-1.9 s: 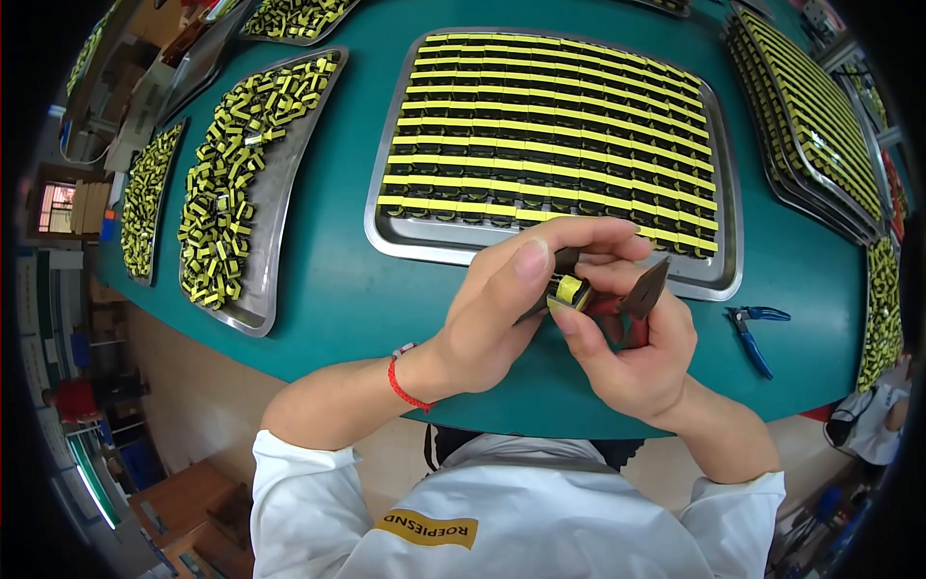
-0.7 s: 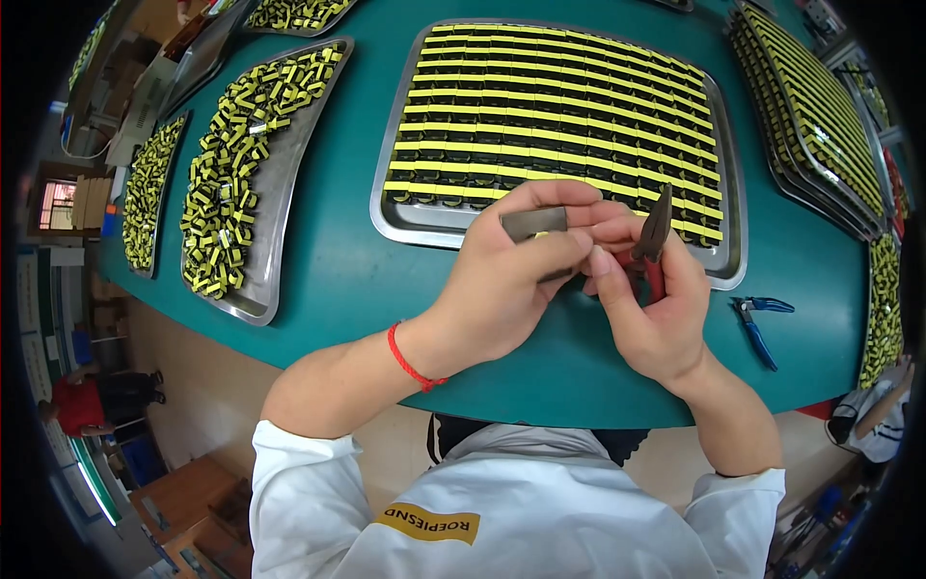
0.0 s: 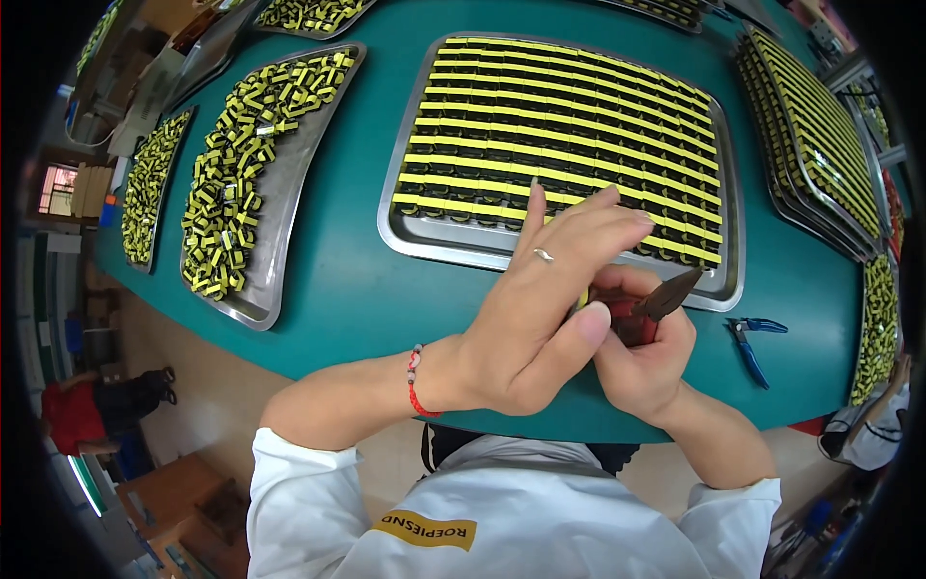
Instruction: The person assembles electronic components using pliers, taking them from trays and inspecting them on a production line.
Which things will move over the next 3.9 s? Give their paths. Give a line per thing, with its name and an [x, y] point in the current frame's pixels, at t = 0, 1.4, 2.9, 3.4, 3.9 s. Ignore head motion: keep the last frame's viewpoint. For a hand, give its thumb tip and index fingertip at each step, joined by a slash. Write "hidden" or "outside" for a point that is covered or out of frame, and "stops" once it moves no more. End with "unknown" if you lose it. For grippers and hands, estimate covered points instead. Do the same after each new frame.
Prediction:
red-handled needle-nose pliers: [651, 308] [657, 330] [636, 386] [731, 254] hidden
yellow and black transformer: [584, 300] [602, 311] [609, 307] [673, 246] [665, 222]
left hand: [592, 306]/[628, 220] [555, 222]/[591, 199] [607, 263]/[616, 289] [616, 217]/[616, 228] [432, 65]/[434, 79]
right hand: [577, 323]/[589, 274] [579, 334]/[615, 291] [586, 335]/[627, 321] [685, 253]/[678, 228] [651, 233]/[647, 216]

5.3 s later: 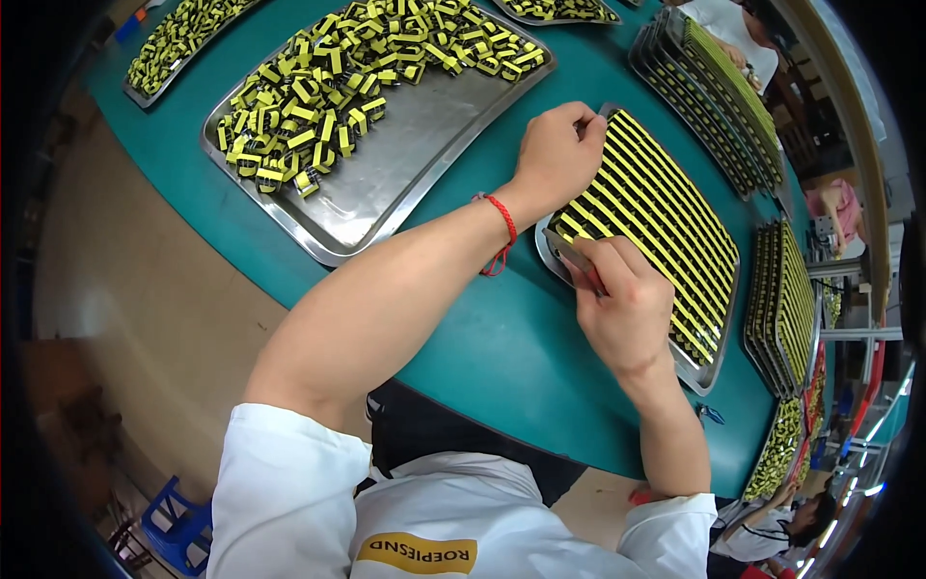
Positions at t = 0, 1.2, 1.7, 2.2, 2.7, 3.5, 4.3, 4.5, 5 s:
red-handled needle-nose pliers: [582, 265] [605, 406] [600, 418] [598, 420] [602, 403] [584, 367] [587, 359] stops
left hand: [601, 123]/[595, 132] [602, 223]/[576, 204] [551, 261]/[537, 239] [550, 259]/[543, 243] [558, 261]/[532, 234] [411, 13]/[418, 13] [344, 100]/[301, 63] [387, 121]/[351, 83] [382, 136]/[394, 106]
right hand: [581, 266]/[581, 247] [582, 400]/[580, 394] [577, 416]/[581, 398] [580, 420]/[583, 395] [582, 405]/[583, 386] [564, 384]/[563, 365] [566, 372]/[567, 357] stops

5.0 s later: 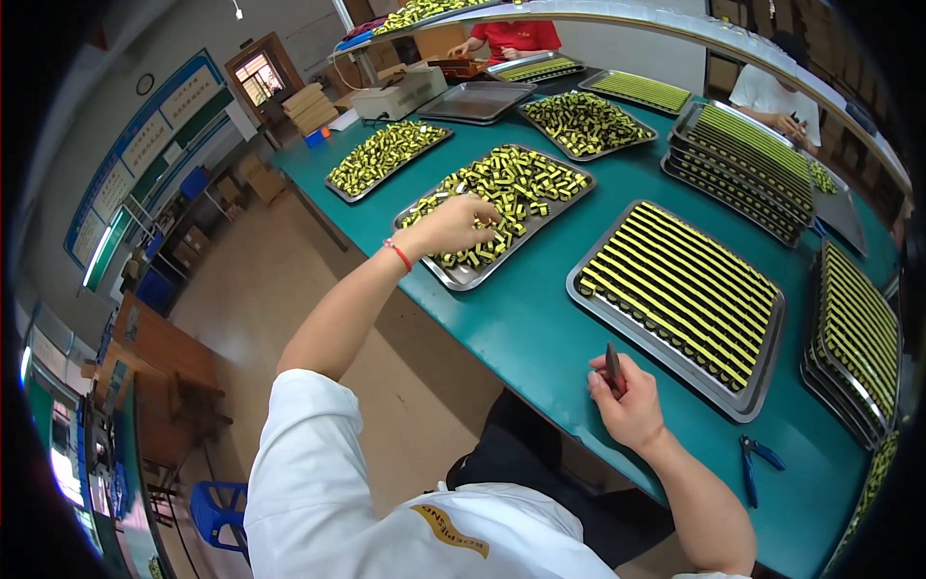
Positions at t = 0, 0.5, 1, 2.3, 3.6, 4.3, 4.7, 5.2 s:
red-handled needle-nose pliers: [615, 372] [635, 356] [691, 368] [665, 383] [658, 385] [655, 379] [654, 379] [697, 379]
small gray square plate: hidden [540, 211] [639, 297] [643, 331] [636, 341] stops
yellow and black transformer: hidden [566, 192] [665, 301] [675, 332] [662, 338] stops
left hand: [487, 234]/[494, 219] [559, 188]/[567, 186] [672, 313]/[677, 293] [661, 342]/[683, 317] [651, 345]/[673, 326] [655, 348]/[672, 325] [656, 353]/[674, 330] [665, 347]/[666, 340]
right hand: [596, 378]/[597, 368] [628, 389]/[623, 357] [666, 405]/[671, 374] [653, 421]/[643, 391] [654, 425]/[636, 401] [655, 425]/[627, 396] [650, 422]/[633, 403] [660, 380]/[677, 355]

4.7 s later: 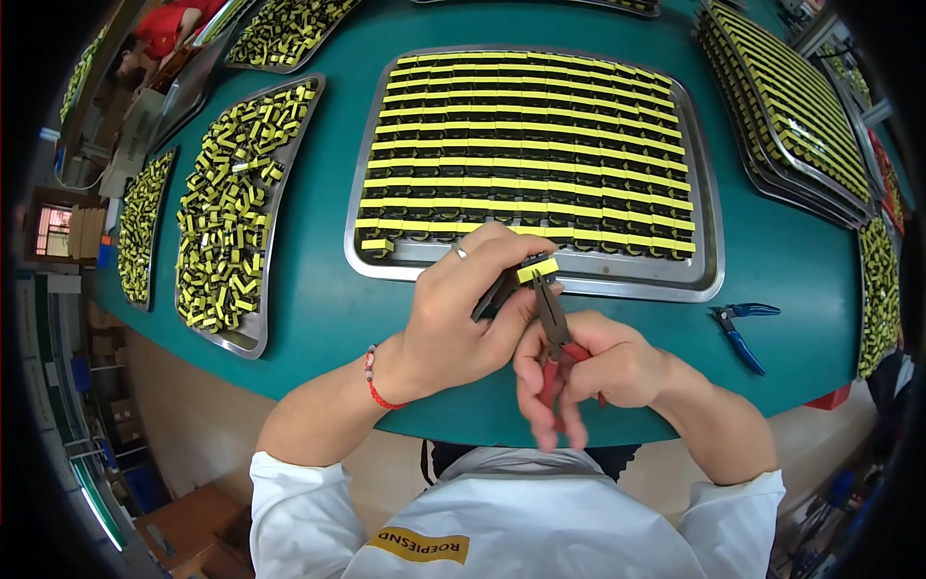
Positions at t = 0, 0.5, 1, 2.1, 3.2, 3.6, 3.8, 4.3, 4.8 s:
red-handled needle-nose pliers: [554, 331] [624, 308] [643, 344] [597, 324] [593, 332] [595, 327] [621, 303] [616, 325] [605, 307]
small gray square plate: [495, 295] [488, 284] [483, 278] [504, 275] [501, 295] [502, 292] [498, 280] [507, 316] [525, 301]
yellow and black transformer: [537, 269] [534, 264] [568, 298] hidden [518, 282] [516, 280] [520, 290] [527, 312] hidden
left hand: [536, 287]/[546, 246] [545, 280]/[541, 258] [424, 196]/[542, 216] [520, 260]/[575, 229] [500, 214]/[573, 226] [491, 210]/[565, 223] [525, 245]/[550, 214] [549, 319]/[559, 235] [571, 336]/[557, 194]
right hand: [580, 401]/[541, 392] [564, 332]/[571, 286] [555, 328]/[579, 273] [536, 322]/[541, 276] [550, 291]/[536, 269] [550, 289]/[535, 269] [563, 290]/[564, 243] [537, 346]/[535, 290] [545, 316]/[536, 267]

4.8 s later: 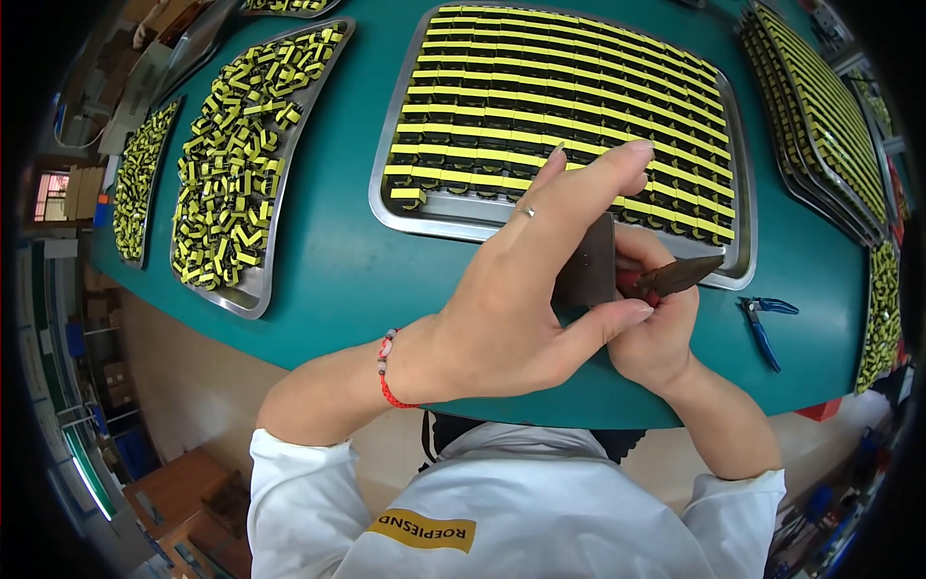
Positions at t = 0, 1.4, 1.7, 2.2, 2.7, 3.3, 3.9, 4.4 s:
red-handled needle-nose pliers: [654, 282] [666, 370] [681, 323] [705, 255] [533, 165] [471, 171] [467, 174] hidden
small gray square plate: [587, 265] [553, 257] [568, 252] hidden hidden hidden hidden hidden
yellow and black transformer: hidden [630, 290] [640, 272] [634, 214] [461, 192] [432, 191] [446, 205] [462, 221]
left hand: [625, 309]/[641, 154] [613, 247]/[631, 264] [625, 257]/[636, 244] [493, 104]/[473, 104] [420, 179]/[400, 171] [414, 182]/[400, 170] [432, 180]/[413, 160] unknown
right hand: [590, 287]/[588, 233] [587, 312]/[646, 300] [600, 300]/[651, 258] [648, 229]/[657, 198] [487, 197]/[491, 166] [458, 192]/[484, 181] [474, 190]/[482, 185] unknown

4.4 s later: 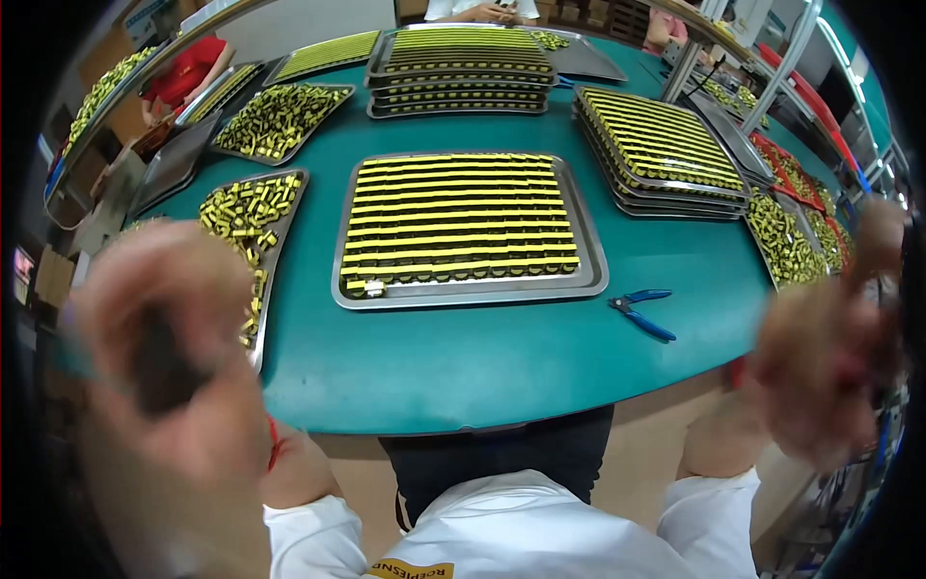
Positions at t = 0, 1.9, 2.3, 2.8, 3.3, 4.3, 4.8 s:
red-handled needle-nose pliers: hidden [866, 437] [523, 289] [442, 350] [417, 363] [407, 336] [408, 327]
small gray square plate: [164, 365] hidden [335, 246] [354, 254] hidden hidden [356, 225]
left hand: [238, 295]/[223, 232] [200, 503]/[124, 402] [360, 216]/[366, 199] [370, 231]/[374, 227] [196, 276]/[196, 257] [205, 259]/[201, 258] [349, 187]/[364, 175]
right hand: [802, 348]/[803, 263] [811, 374]/[818, 358] [486, 316]/[478, 311] [433, 359]/[429, 360] [424, 372]/[414, 369] [407, 350]/[401, 342] [425, 348]/[409, 334]

